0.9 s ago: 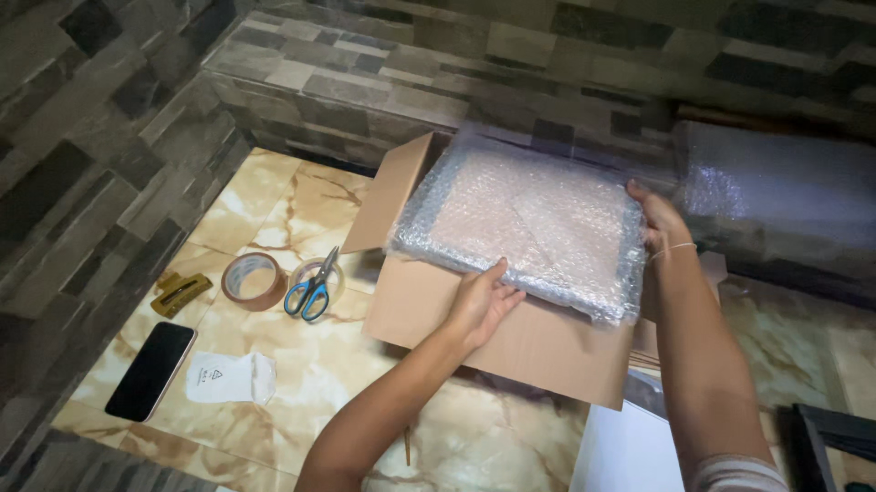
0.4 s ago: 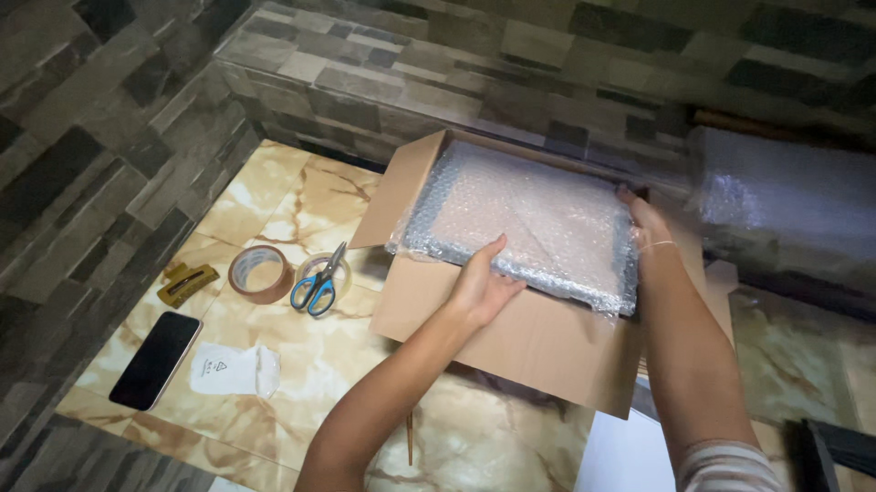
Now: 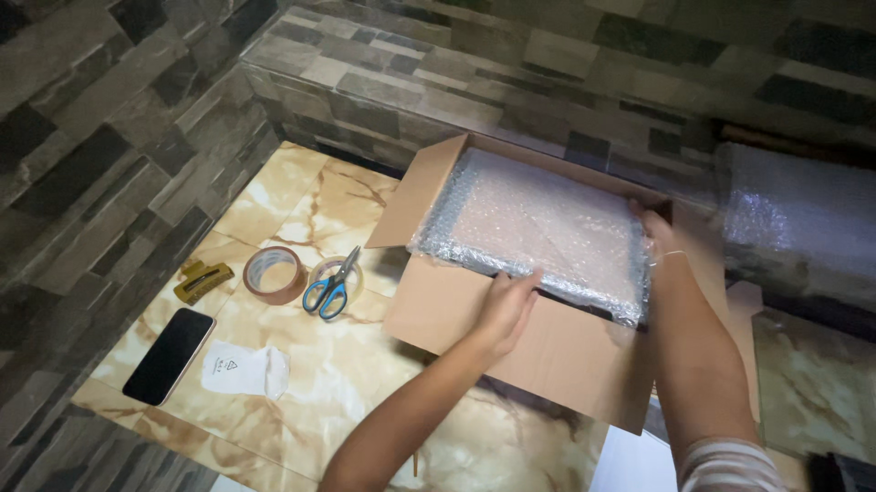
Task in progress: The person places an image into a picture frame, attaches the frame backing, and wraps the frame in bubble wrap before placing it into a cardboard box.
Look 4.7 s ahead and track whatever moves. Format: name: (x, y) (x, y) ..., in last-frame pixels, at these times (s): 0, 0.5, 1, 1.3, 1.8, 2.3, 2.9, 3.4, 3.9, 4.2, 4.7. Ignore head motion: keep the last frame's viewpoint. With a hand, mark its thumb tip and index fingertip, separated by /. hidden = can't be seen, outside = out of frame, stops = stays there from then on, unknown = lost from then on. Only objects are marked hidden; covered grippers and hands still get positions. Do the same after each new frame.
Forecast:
bubble-wrapped picture frame: (534, 232) (541, 241) (527, 304) (521, 318) (524, 322) (514, 333) (510, 336) (508, 336) (505, 338) (496, 332) (508, 355)
open cardboard box: (534, 280) (541, 285) (530, 348) (522, 390) (523, 403) (521, 382) (528, 356) (528, 356) (528, 356) (528, 356) (519, 335)
left hand: (530, 265)/(509, 270) (520, 332)/(510, 305) (514, 406)/(498, 387) (513, 438)/(488, 428) (471, 406)/(473, 398) (471, 424)/(472, 407) (538, 392)/(539, 376) (531, 410)/(567, 400) (518, 412)/(560, 388) (593, 456)/(588, 426) (518, 444)/(521, 420)
right hand: (617, 196)/(622, 217) (626, 195)/(623, 208) (628, 253)/(619, 267) (623, 269)/(613, 281) (627, 268)/(616, 281) (610, 285)/(601, 297) (600, 293)/(607, 307) (597, 313)/(602, 317) (569, 332)/(570, 338) (585, 358)/(588, 350) (651, 406)/(696, 374)

